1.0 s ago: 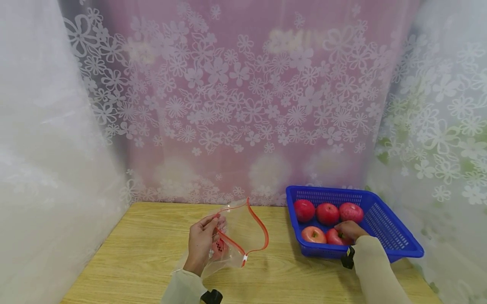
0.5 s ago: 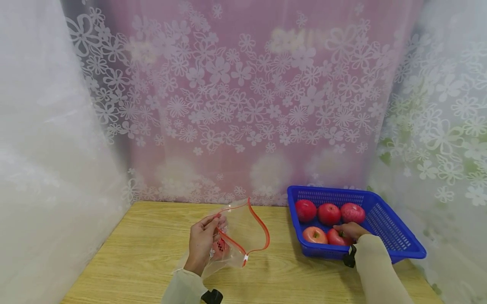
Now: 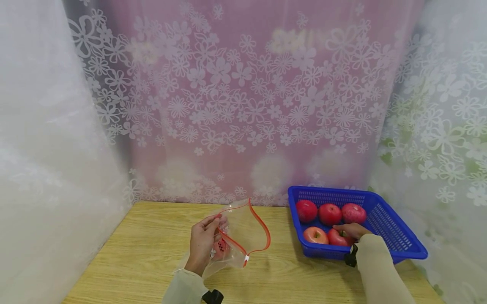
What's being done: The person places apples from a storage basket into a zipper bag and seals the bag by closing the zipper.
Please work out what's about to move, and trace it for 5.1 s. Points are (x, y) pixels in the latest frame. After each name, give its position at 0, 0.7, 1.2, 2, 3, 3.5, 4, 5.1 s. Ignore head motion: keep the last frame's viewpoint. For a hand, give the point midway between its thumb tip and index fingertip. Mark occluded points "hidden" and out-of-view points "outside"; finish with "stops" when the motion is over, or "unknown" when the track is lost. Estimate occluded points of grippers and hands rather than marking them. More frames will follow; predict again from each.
red apple: (339, 238) (340, 237) (339, 235) (338, 233) (337, 225) (336, 221) (329, 216) (303, 216)
right hand: (343, 228) (343, 228) (344, 228) (345, 224) (345, 214) (343, 210) (335, 204) (309, 202)

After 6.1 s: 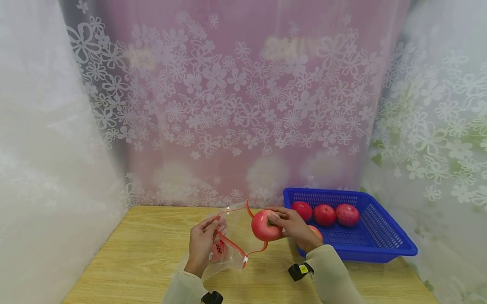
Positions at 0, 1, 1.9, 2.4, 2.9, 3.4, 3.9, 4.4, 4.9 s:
red apple: (266, 225) (250, 230) (228, 255) stops
right hand: (271, 212) (252, 219) (261, 209) (269, 206) (276, 201) (285, 198) (293, 197) (298, 198) (303, 200)

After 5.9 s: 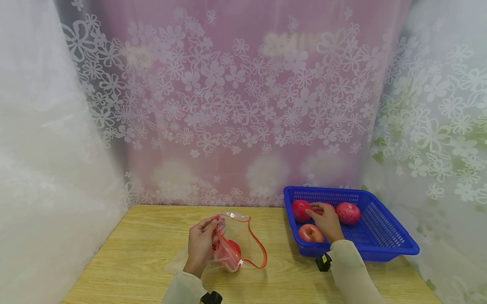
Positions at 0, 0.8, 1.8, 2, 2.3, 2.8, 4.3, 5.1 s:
right hand: (312, 207) (313, 212) (313, 219) (314, 222) (314, 224) (314, 228) (310, 225) (310, 220)

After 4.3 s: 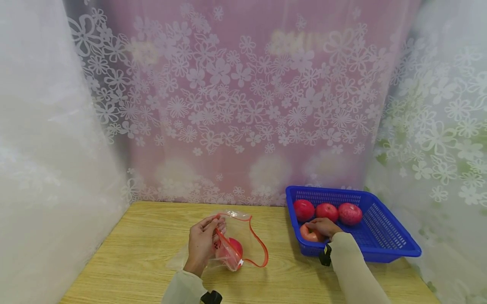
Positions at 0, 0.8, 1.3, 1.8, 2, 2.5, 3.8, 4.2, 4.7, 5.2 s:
orange-red apple: (311, 232) (311, 230) (311, 227) (311, 224) (311, 223) (311, 218) (293, 219) (286, 222) (277, 230) (263, 238)
right hand: (312, 225) (312, 221) (314, 215) (317, 211) (317, 210) (317, 205) (300, 203) (293, 207) (281, 214) (268, 222)

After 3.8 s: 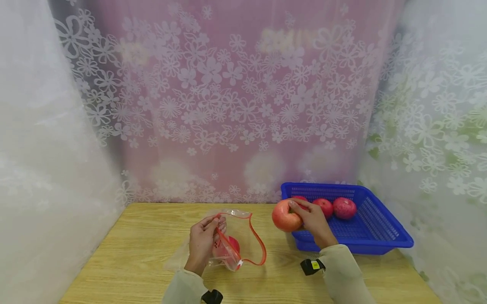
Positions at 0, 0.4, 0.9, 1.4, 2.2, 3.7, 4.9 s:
orange-red apple: (287, 215) (280, 219) (271, 226) (258, 235) (250, 239) (247, 257) (248, 258)
right hand: (294, 200) (287, 203) (276, 211) (262, 219) (253, 225) (262, 234) (265, 263)

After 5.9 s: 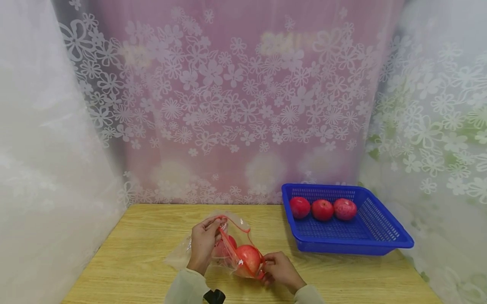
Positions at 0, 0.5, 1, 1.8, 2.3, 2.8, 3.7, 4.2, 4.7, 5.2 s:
clear zipper bag with red seal: (229, 247) (233, 240) (225, 236) (227, 231) (230, 232) (233, 237) (237, 240) stops
red apple: (225, 247) (225, 247) (212, 256) (222, 256) (226, 258) stops
orange-red apple: (248, 258) (243, 250) (228, 234) (230, 228) (235, 231) (240, 236) (244, 239) stops
left hand: (226, 216) (221, 213) (212, 209) (206, 205) (208, 204) (215, 205) (224, 208) (228, 209) stops
right hand: (265, 266) (267, 245) (263, 221) (262, 204) (264, 199) (268, 204) (276, 211) (281, 214) (285, 212) (294, 208)

